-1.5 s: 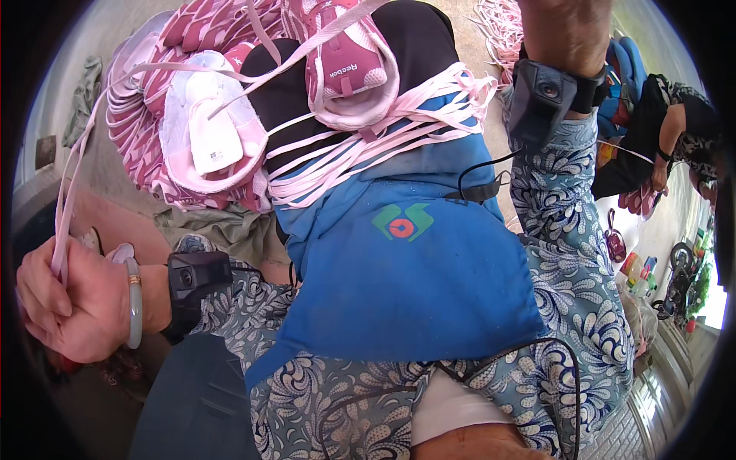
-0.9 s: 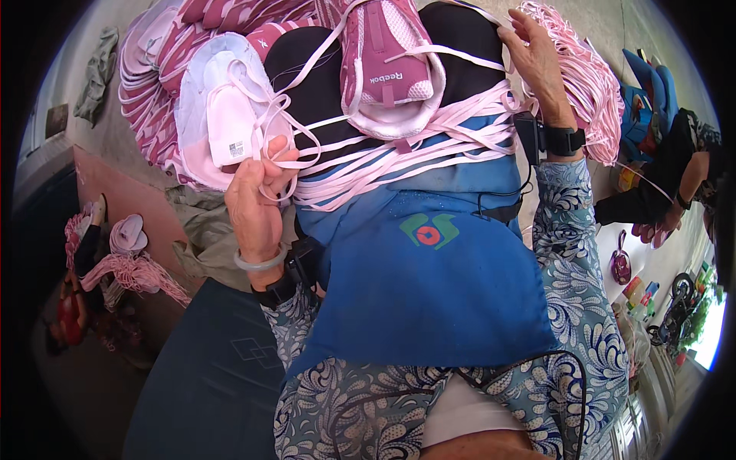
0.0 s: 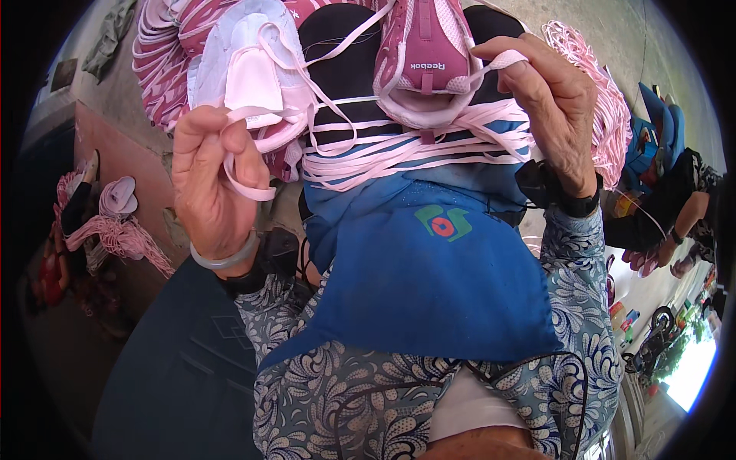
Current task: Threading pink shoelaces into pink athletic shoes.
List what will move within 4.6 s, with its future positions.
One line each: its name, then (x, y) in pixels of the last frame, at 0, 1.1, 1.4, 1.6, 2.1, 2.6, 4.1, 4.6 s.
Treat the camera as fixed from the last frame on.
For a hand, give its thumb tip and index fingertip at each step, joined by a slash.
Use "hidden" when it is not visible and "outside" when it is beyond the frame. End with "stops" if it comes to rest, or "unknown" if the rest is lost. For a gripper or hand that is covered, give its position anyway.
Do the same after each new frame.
pink Reebok shoe upper: (425, 55) (425, 55) (425, 55) (425, 55) (436, 16) (468, 47) (468, 47) (456, 33)
pink shoelace: (328, 55) (324, 121) (393, 23) (405, 16) (400, 7) (421, 5) outside outside
left hand: (219, 137)/(218, 102) (240, 104)/(237, 84) (369, 119)/(379, 96) (366, 84)/(377, 93) (454, 100)/(454, 59) (357, 23)/(364, 22) (389, 24)/(396, 26) (405, 9)/(402, 21)
right hand: (507, 61)/(481, 53) (404, 145)/(401, 134) (392, 144)/(398, 133) (484, 73)/(485, 61) (458, 66)/(473, 60) (491, 20)/(487, 10) (501, 47)/(496, 40) (504, 51)/(504, 46)

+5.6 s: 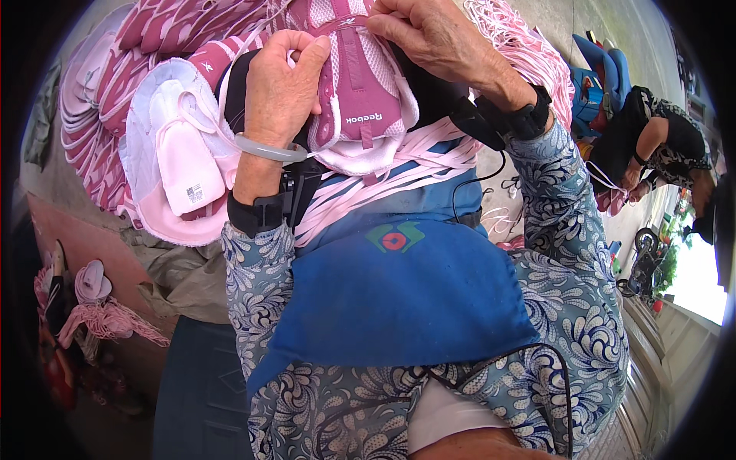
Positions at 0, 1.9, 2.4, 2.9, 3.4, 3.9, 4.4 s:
pink shoelace: (328, 28) (331, 27) (328, 30) (328, 34) (351, 31) (333, 109) (290, 66)
left hand: (330, 40)/(320, 50) (338, 60)/(319, 54) (340, 60)/(318, 55) (334, 55)/(313, 54) (328, 39)/(314, 46) (234, 85)/(238, 56) (278, 91)/(298, 85)
right hand: (381, 19)/(397, 22) (380, 33)/(382, 24) (361, 38)/(373, 37) (351, 36)/(363, 32) (391, 36)/(385, 15) (304, 244)/(300, 232) (298, 89)/(292, 85)

